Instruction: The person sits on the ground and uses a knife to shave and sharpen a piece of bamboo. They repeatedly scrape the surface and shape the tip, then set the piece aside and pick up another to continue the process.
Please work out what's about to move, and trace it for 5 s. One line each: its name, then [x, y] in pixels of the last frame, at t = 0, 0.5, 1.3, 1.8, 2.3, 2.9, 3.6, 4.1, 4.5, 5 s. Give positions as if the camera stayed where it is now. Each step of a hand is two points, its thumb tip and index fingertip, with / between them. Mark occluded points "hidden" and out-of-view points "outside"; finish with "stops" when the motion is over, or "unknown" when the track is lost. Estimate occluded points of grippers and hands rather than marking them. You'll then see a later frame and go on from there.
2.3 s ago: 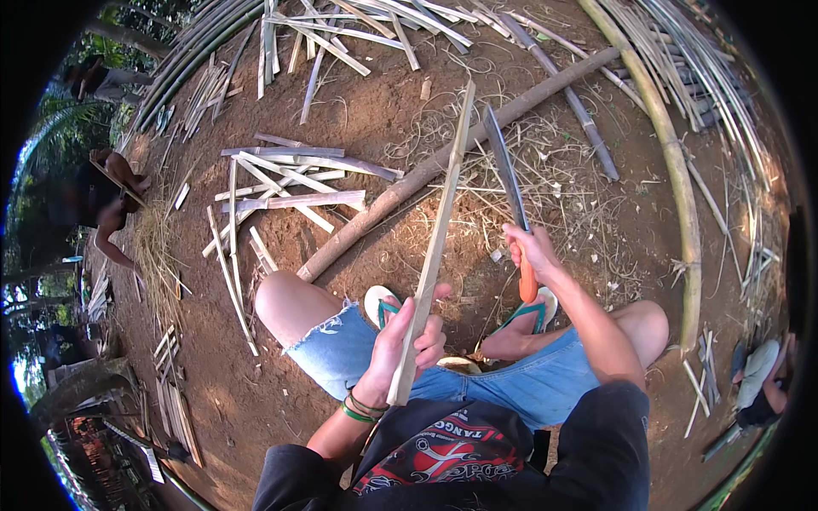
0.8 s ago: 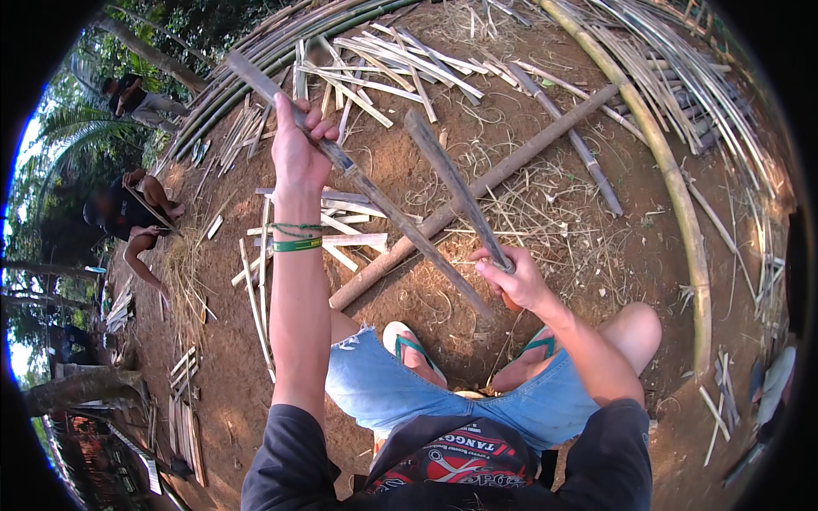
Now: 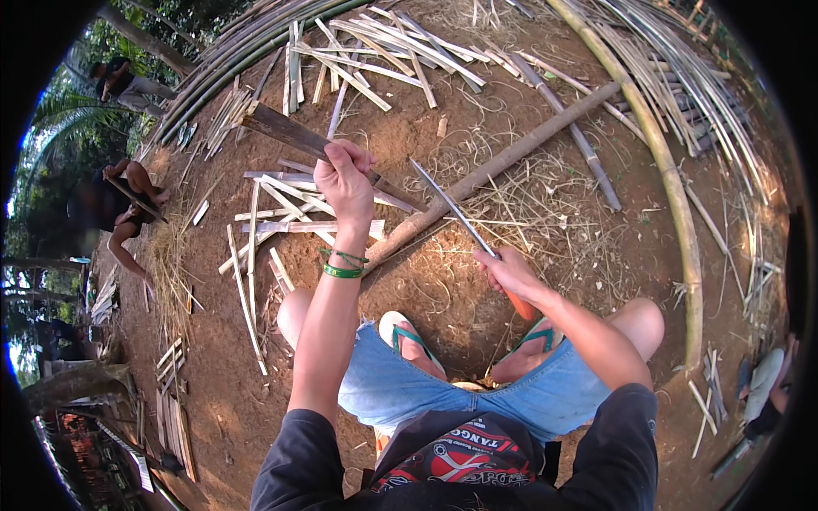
machete with orange handle: [476, 238] [422, 218] [412, 223] [445, 234] [452, 243] [420, 232] [433, 243] [446, 241] [405, 220] [416, 234]
narrow bamboo strip: [343, 158] [356, 171] [346, 195] [347, 190] [346, 182] [360, 162] [349, 169] [349, 168] [357, 175] [347, 181]
left hand: [327, 148]/[357, 158] [335, 159]/[364, 174] [313, 194]/[349, 203] [316, 184]/[351, 197] [311, 173]/[345, 187] [325, 154]/[355, 152] [309, 166]/[336, 161] [314, 150]/[335, 156] [336, 161]/[365, 169] [307, 170]/[344, 180]
right hand: [477, 253]/[486, 273] [435, 233]/[439, 264] [429, 242]/[438, 274] [452, 244]/[463, 274] [459, 239]/[455, 268] [425, 248]/[420, 280] [435, 248]/[436, 282] [448, 239]/[445, 270] [413, 242]/[407, 276] [421, 251]/[422, 285]

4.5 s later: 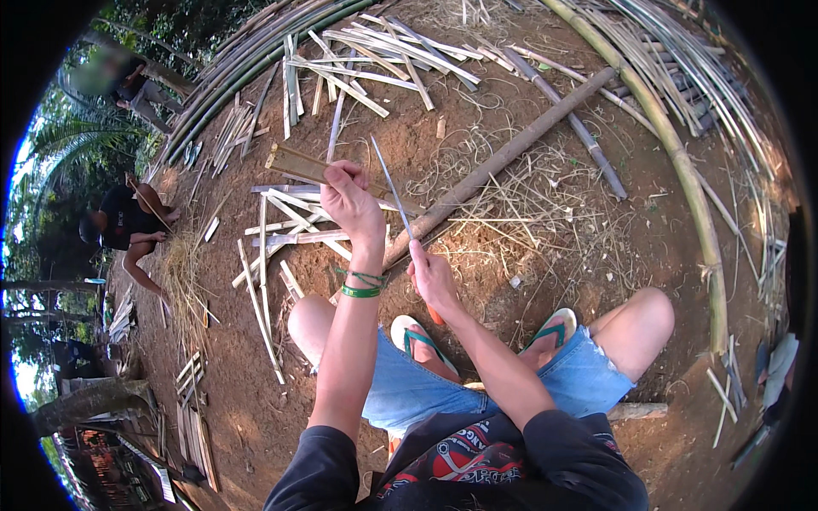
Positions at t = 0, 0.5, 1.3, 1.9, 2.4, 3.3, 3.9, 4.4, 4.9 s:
machete with orange handle: [406, 222] [419, 236] [414, 231] [449, 234] [434, 242] [406, 234] [419, 241] [438, 246] [433, 238]
narrow bamboo strip: [350, 183] [339, 189] [346, 189] [359, 175] [339, 190] [328, 190] [324, 187] [333, 185] [328, 203]
left hand: [327, 171]/[358, 176] [299, 181]/[337, 188] [320, 182]/[351, 190] [337, 169]/[366, 178] [315, 187]/[346, 195] [292, 179]/[318, 191] [300, 177]/[328, 190] [307, 174]/[332, 189] [295, 192]/[319, 206]
right hand: [416, 244]/[413, 279] [425, 252]/[429, 287] [422, 249]/[431, 281] [454, 243]/[462, 275] [436, 246]/[443, 280] [413, 249]/[419, 278] [428, 255]/[434, 285] [439, 250]/[447, 280] [425, 242]/[421, 268]

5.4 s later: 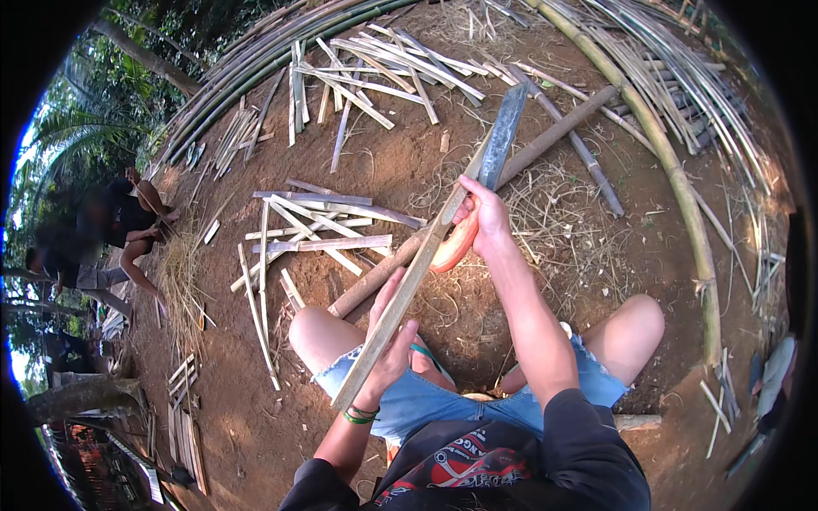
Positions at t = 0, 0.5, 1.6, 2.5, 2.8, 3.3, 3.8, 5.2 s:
machete with orange handle: [488, 176] [485, 150] [506, 195] [478, 237] [529, 174] [498, 184] [540, 155] [557, 156]
narrow bamboo strip: [417, 271] [473, 225] [448, 275] [443, 260] [445, 275] [452, 264] [455, 260] [460, 284]
left hand: [412, 319]/[387, 277] [458, 272]/[468, 255] [416, 357]/[430, 348] [419, 332]/[436, 333] [410, 360]/[424, 363] [428, 336]/[440, 340] [439, 336]/[454, 317] [427, 381]/[433, 360]
right hand: [461, 176]/[468, 191] [500, 187]/[521, 205] [526, 218]/[551, 214] [500, 261]/[531, 245] [544, 199]/[570, 211] [514, 228]/[521, 226] [548, 200]/[551, 207] [572, 175]/[591, 191]

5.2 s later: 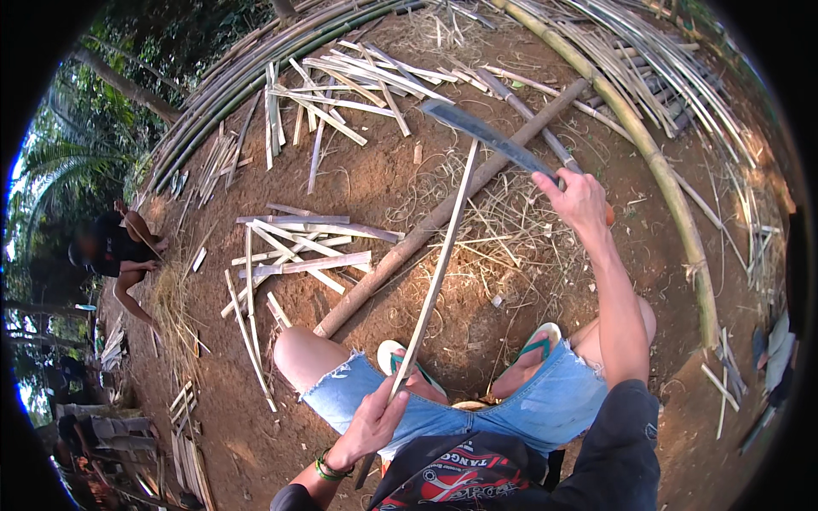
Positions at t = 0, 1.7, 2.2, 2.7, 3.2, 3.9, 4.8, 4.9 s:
machete with orange handle: [521, 157] [467, 225] [495, 194] [548, 127] [524, 153] [464, 214] [485, 212] [482, 219]
narrow bamboo strip: [431, 296] [433, 276] [432, 284] [409, 257] [410, 228] [339, 215] [284, 272] [276, 274]
left hand: [406, 395]/[411, 374] [410, 378]/[396, 355] [404, 398]/[391, 372] [375, 369]/[402, 355] [403, 261]/[432, 242] [341, 217]/[343, 197] [179, 270]/[208, 282] [217, 267]/[248, 280]
right hand: [537, 175]/[560, 188] [496, 249]/[529, 237] [520, 218]/[550, 214] [559, 170]/[558, 199] [519, 206]/[523, 214] [469, 267]/[474, 270] [484, 231]/[491, 250] [479, 231]/[488, 253]

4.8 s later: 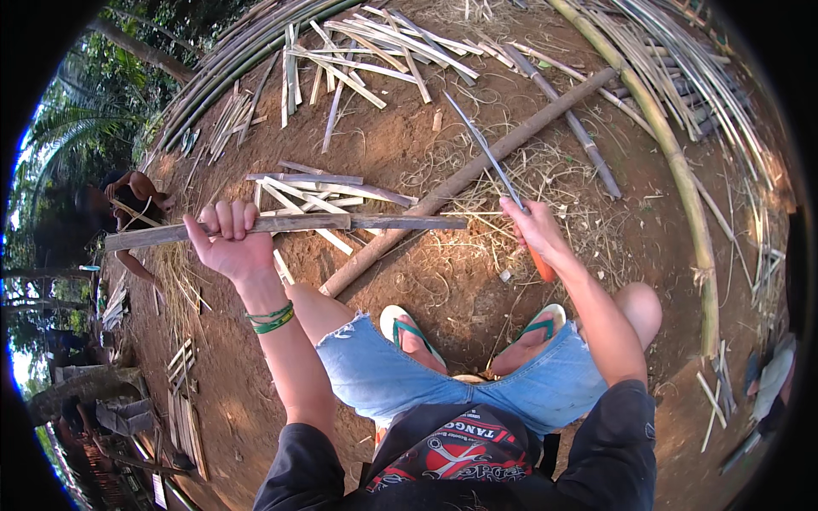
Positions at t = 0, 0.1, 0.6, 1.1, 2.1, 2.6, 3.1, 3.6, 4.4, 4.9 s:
machete with orange handle: [506, 183] [502, 189] [425, 261] [432, 273] [440, 272] [452, 277] [455, 257] [464, 244] [442, 258] [484, 238]
narrow bamboo strip: [297, 224] [289, 225] [364, 260] [370, 263] [378, 260] [379, 258] [383, 253] [416, 271] [406, 283] [443, 273]
left hand: [187, 218]/[216, 231] [227, 215]/[258, 230] [302, 240]/[336, 263] [315, 245]/[347, 267] [326, 243]/[359, 265] [320, 241]/[357, 260] [347, 273]/[374, 241] [352, 254]/[398, 240] [283, 301]/[342, 318] [275, 261]/[232, 234]
right hand: [504, 201]/[508, 221] [499, 201]/[505, 225] [437, 277]/[443, 300] [446, 288]/[450, 314] [449, 290]/[455, 319] [449, 289]/[454, 314] [451, 279]/[449, 301] [446, 248]/[442, 264] [423, 253]/[422, 271] [452, 246]/[459, 254]

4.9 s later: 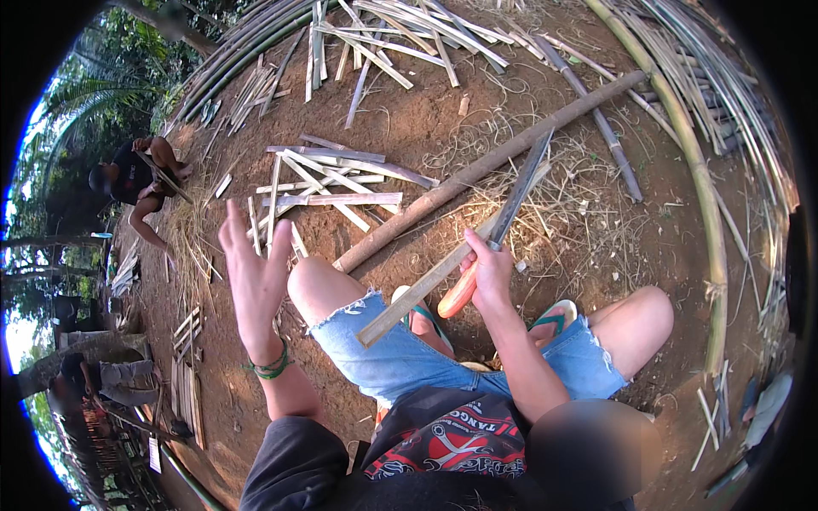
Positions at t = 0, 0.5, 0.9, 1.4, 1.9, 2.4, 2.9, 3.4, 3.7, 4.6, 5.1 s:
machete with orange handle: [502, 225] [513, 196] [495, 258] [510, 278] [509, 282] [503, 283] [496, 284] [499, 286] [497, 285] [486, 229] [524, 201]
narrow bamboo strip: [458, 257] [372, 194] [259, 291] [316, 305] [319, 298] [290, 256] stops
wide grey bamboo strip: [334, 199] [334, 199] [334, 199] [334, 199] [334, 199] [334, 199] [334, 199] [337, 202] [328, 191] [383, 167] [486, 180]
left hand: [289, 231]/[246, 203] [382, 289]/[381, 273] [303, 325]/[304, 332] [360, 363]/[358, 370] [363, 358]/[358, 365] [309, 254]/[306, 253] [376, 190]/[370, 202] [390, 194]/[392, 203] [369, 180]/[368, 182] [407, 247]/[410, 248] [471, 335]/[453, 322]
right hand: [469, 230]/[476, 239] [479, 229]/[481, 227] [494, 282]/[508, 261] [508, 305]/[522, 300] [507, 306]/[520, 301] [501, 307]/[511, 312] [495, 313]/[503, 319] [497, 314]/[505, 319] [493, 314]/[500, 319] [470, 260]/[476, 268] [497, 225]/[496, 222]

